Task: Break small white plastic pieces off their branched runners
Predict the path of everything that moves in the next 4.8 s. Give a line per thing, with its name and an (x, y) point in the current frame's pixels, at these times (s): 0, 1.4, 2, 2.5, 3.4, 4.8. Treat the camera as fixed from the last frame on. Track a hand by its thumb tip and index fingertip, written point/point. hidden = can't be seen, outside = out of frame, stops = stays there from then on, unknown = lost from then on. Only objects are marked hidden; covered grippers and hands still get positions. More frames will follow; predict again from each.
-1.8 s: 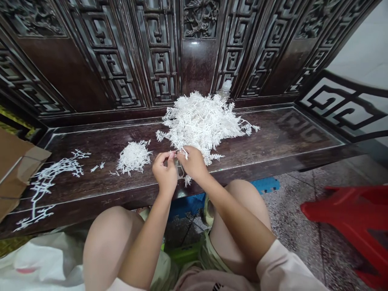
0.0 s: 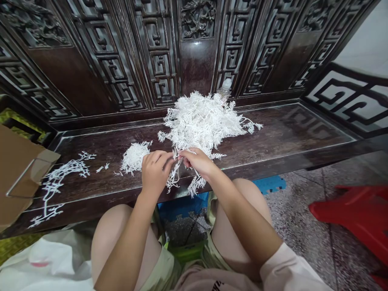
white branched plastic runner: (185, 172) (180, 178) (180, 187) (180, 183) stops
left hand: (175, 160)/(174, 155) (175, 161)/(177, 165) (159, 162)/(158, 172) (172, 159)/(173, 165) (173, 161)/(172, 172) (170, 158)/(172, 166)
right hand: (180, 151)/(179, 159) (178, 160)/(180, 164) (183, 154)/(186, 162) (177, 158)/(176, 166) (173, 162)/(177, 168) (176, 157)/(175, 163)

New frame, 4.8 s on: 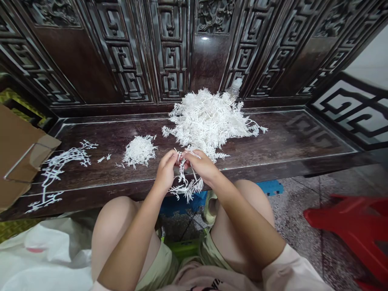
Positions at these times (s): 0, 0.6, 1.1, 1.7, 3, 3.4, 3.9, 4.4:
white branched plastic runner: (186, 179) (185, 176) (195, 160) (185, 169) (188, 172) (190, 174) (191, 169) (186, 168)
small curved white plastic scrap: hidden hidden hidden hidden hidden hidden (104, 145) (103, 154)
left hand: (179, 153)/(179, 162) (179, 155)/(178, 166) (138, 139)/(136, 151) (137, 145)/(138, 150) (185, 158)/(184, 151) (183, 157)/(186, 153) (106, 145)/(105, 143) (97, 148)/(103, 149)
right hand: (184, 153)/(182, 158) (181, 157)/(182, 162) (201, 145)/(201, 150) (186, 149)/(182, 153) (187, 151)/(182, 155) (186, 152)/(184, 160) (191, 148)/(189, 148) (191, 149)/(191, 149)

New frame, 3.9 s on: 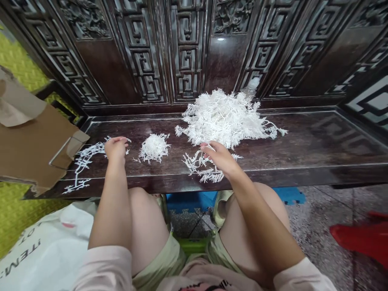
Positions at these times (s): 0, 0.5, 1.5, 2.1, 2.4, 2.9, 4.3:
small curved white plastic scrap: (125, 140) (123, 149) (120, 167) stops
left hand: (126, 140)/(126, 139) (119, 142)/(123, 143) (196, 149)/(195, 141) (199, 149)/(199, 150) (197, 148)/(197, 151) (199, 148)/(198, 156) (199, 157)/(197, 160)

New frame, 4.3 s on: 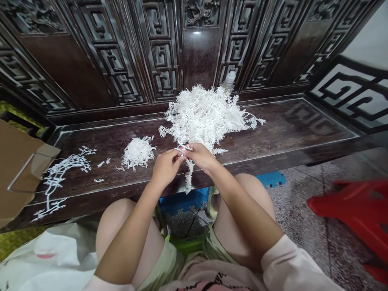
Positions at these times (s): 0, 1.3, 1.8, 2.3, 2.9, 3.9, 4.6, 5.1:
white branched plastic runner: (189, 167) (188, 168) (184, 174) (189, 163) (190, 168) (191, 169) (194, 152) (191, 160)
left hand: (185, 157)/(183, 160) (184, 153)/(184, 154) (185, 151)/(184, 158) (187, 154)/(187, 161) (175, 155)/(176, 151) (184, 150)/(185, 159) (193, 158)/(192, 169) unknown
right hand: (181, 151)/(180, 151) (184, 147)/(182, 150) (183, 146)/(182, 149) (187, 147)/(188, 146) (183, 146)/(184, 145) (181, 148)/(183, 149) (195, 139)/(197, 137) (190, 135)/(192, 135)

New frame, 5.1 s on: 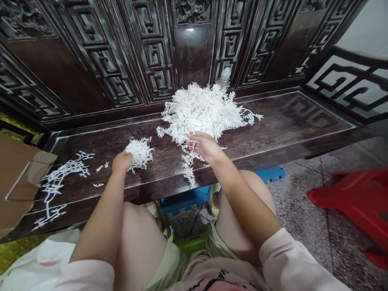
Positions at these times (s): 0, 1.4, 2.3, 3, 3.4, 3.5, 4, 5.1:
white branched plastic runner: (190, 160) (187, 156) (180, 158) (190, 155) (176, 157) (178, 157) (181, 159) (183, 156)
right hand: (188, 136)/(189, 135) (197, 133)/(206, 122) (179, 151)/(181, 154) (192, 135)/(191, 137) (177, 149)/(179, 151) (178, 149)/(178, 151) (180, 147)/(182, 151) (188, 140)/(190, 141)

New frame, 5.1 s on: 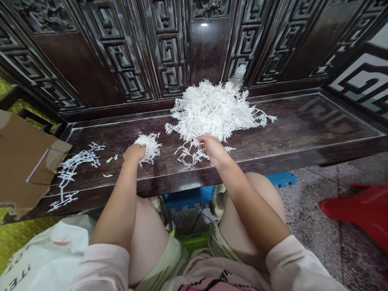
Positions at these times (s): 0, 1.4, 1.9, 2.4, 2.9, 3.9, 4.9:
white branched plastic runner: (191, 153) (188, 155) (186, 156) (186, 157) (185, 157) (190, 154) (197, 148)
left hand: (145, 145)/(142, 148) (186, 150)/(184, 152) (182, 149)/(179, 152) (183, 149)/(183, 153) (180, 146)/(179, 149) (154, 140)/(151, 142) (186, 147)/(184, 157)
right hand: (197, 137)/(199, 138) (186, 147)/(187, 150) (185, 147)/(186, 150) (186, 146)/(187, 151) (185, 143)/(190, 151) (189, 141)/(192, 144) (207, 132)/(207, 134)

